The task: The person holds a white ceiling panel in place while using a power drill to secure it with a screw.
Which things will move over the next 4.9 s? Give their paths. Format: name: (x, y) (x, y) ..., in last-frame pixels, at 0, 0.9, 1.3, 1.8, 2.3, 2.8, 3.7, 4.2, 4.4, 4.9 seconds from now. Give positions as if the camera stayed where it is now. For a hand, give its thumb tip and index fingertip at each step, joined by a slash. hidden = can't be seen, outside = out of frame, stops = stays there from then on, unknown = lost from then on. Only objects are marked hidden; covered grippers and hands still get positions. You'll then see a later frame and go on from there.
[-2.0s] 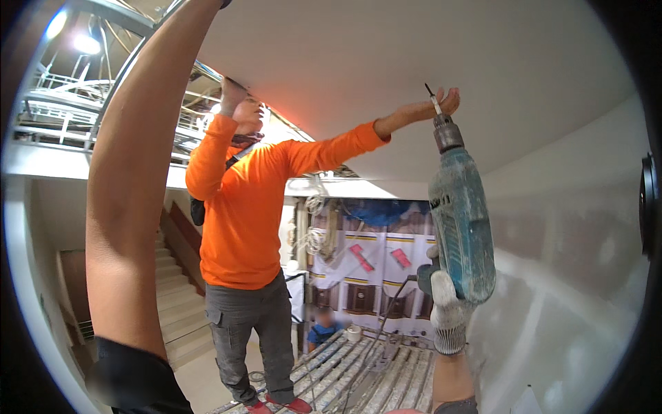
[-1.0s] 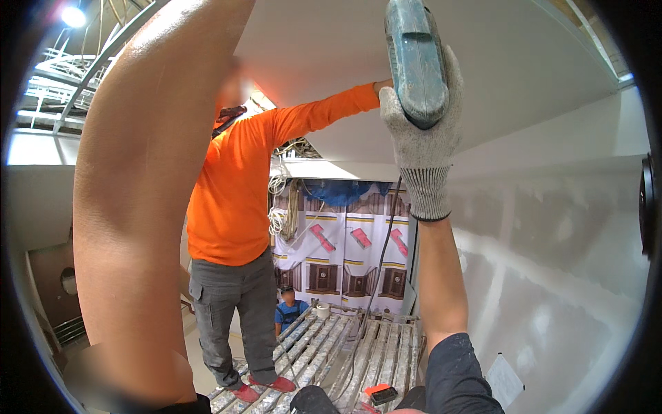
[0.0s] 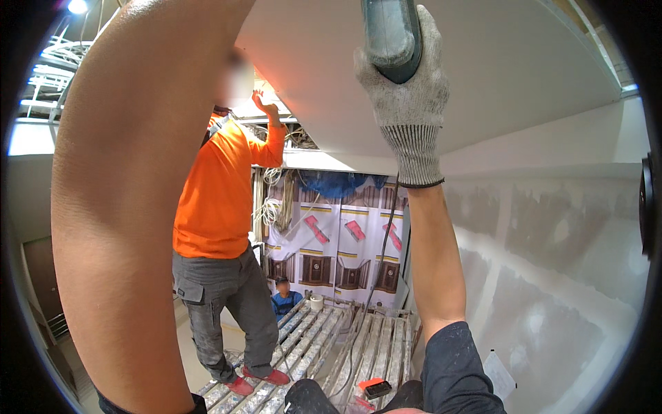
teal corded power drill: (392, 35) (384, 34) (392, 34) (385, 32) (395, 29) (381, 28) (377, 25) (381, 23) (361, 21) (387, 22)
right hand: (368, 59)/(426, 11) (361, 58)/(419, 4) (361, 59)/(420, 7) (360, 58)/(418, 2) (364, 55)/outside (357, 55)/outside (355, 47)/outside (355, 45)/outside (345, 47)/outside (353, 45)/outside

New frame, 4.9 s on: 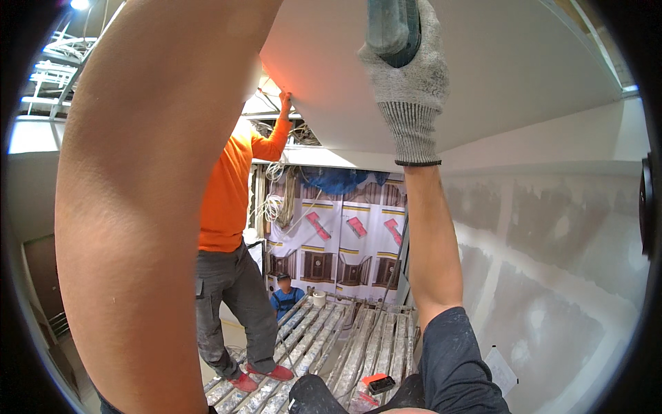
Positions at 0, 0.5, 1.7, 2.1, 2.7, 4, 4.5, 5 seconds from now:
teal corded power drill: (393, 28) (380, 24) (378, 24) (374, 30) (373, 33) (460, 218) (444, 337) (483, 365)
right hand: (359, 49)/(418, 0) (364, 47)/outside (368, 48)/outside (365, 57)/outside (365, 62)/outside (446, 239)/(477, 218) (441, 344)/(441, 342) (478, 376)/(476, 373)

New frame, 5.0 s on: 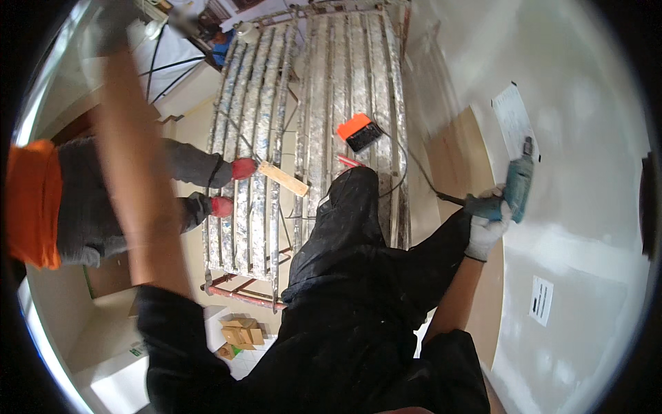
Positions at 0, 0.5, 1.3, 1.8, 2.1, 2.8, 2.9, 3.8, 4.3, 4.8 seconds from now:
teal corded power drill: (516, 186) (541, 276) (512, 219) (511, 220) (508, 220) (507, 221) (507, 223) (507, 214) (497, 203) (408, 213)
red utility knife with pink packet: (349, 162) (349, 162) (352, 164) (252, 235) (251, 248) (247, 244) stops
left hand: outside (354, 166)/(354, 153) (354, 174)/(345, 168) (257, 235)/(255, 233) (256, 252)/(258, 253) (363, 144)/(362, 138) (368, 143)/(368, 141) (366, 139)/(365, 140) (352, 140)/(348, 140) (316, 146)/(314, 143)
right hand: (506, 207)/(504, 192) (524, 291)/(533, 274) (502, 243)/(503, 227) (500, 240)/(501, 220) (499, 243)/(502, 225) (497, 244)/(498, 227) (497, 245)/(499, 228) (495, 240)/(495, 222) (483, 223)/(485, 208) (405, 257)/(409, 224)

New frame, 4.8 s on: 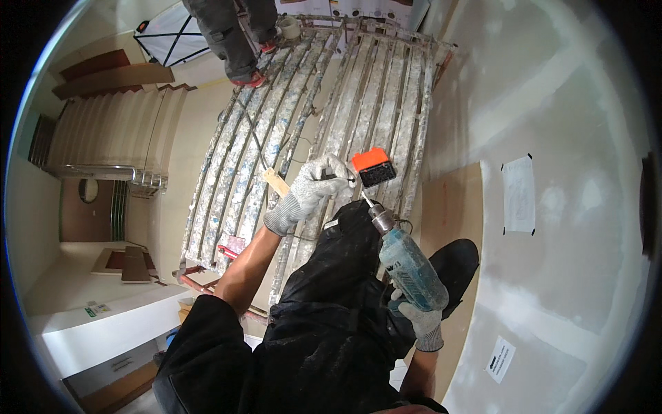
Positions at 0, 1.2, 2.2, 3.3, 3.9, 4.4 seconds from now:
teal corded power drill: (411, 267) (438, 276) (470, 279) hidden hidden hidden
black drywall screw: (351, 181) (396, 184) (480, 185) hidden hidden hidden
left hand: (343, 183)/(342, 179) (385, 183)/(385, 179) (472, 188)/(474, 178) unknown
right hand: (398, 307)/(409, 277) (419, 317)/(438, 279) (440, 320)/(449, 289) unknown

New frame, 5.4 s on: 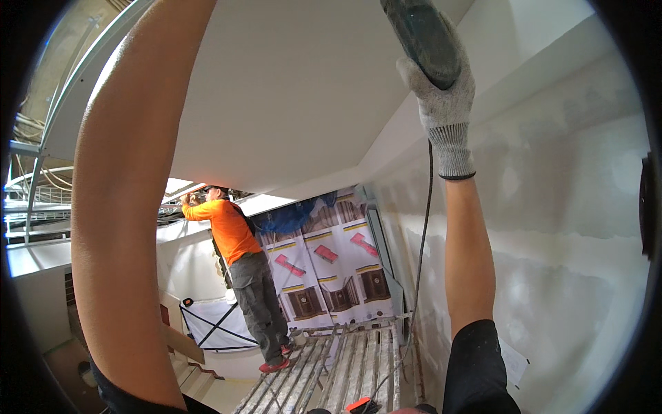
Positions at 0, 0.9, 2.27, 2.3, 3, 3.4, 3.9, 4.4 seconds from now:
teal corded power drill: (424, 39) (446, 40) (435, 26) (432, 25) (431, 23) (436, 21) (440, 23) (432, 23)
right hand: (398, 64)/(433, 30) (420, 60)/(444, 37) (410, 41)/outside (409, 41)/outside (405, 34)/outside (408, 31)/outside (413, 30)/outside (410, 35)/outside

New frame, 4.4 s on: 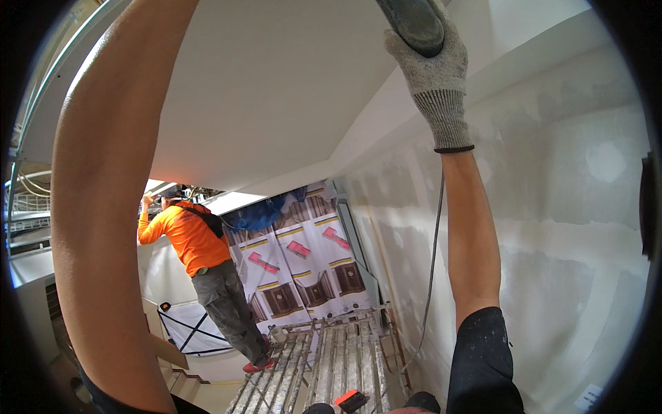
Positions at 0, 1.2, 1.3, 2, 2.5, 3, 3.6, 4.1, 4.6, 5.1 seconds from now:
teal corded power drill: (414, 23) (415, 17) (415, 14) (415, 4) (416, 7) (437, 17) (438, 303) (406, 359) (406, 398) (439, 410)
left hand: outside outside outside outside outside outside outside outside (218, 178)/(212, 162) (329, 413)/outside
right hand: (391, 35)/outside (392, 27)/outside (392, 25)/outside (398, 17)/outside (401, 18)/outside (420, 35)/outside (419, 334)/(446, 297) (386, 374)/(398, 355) (402, 409)/(404, 400) outside

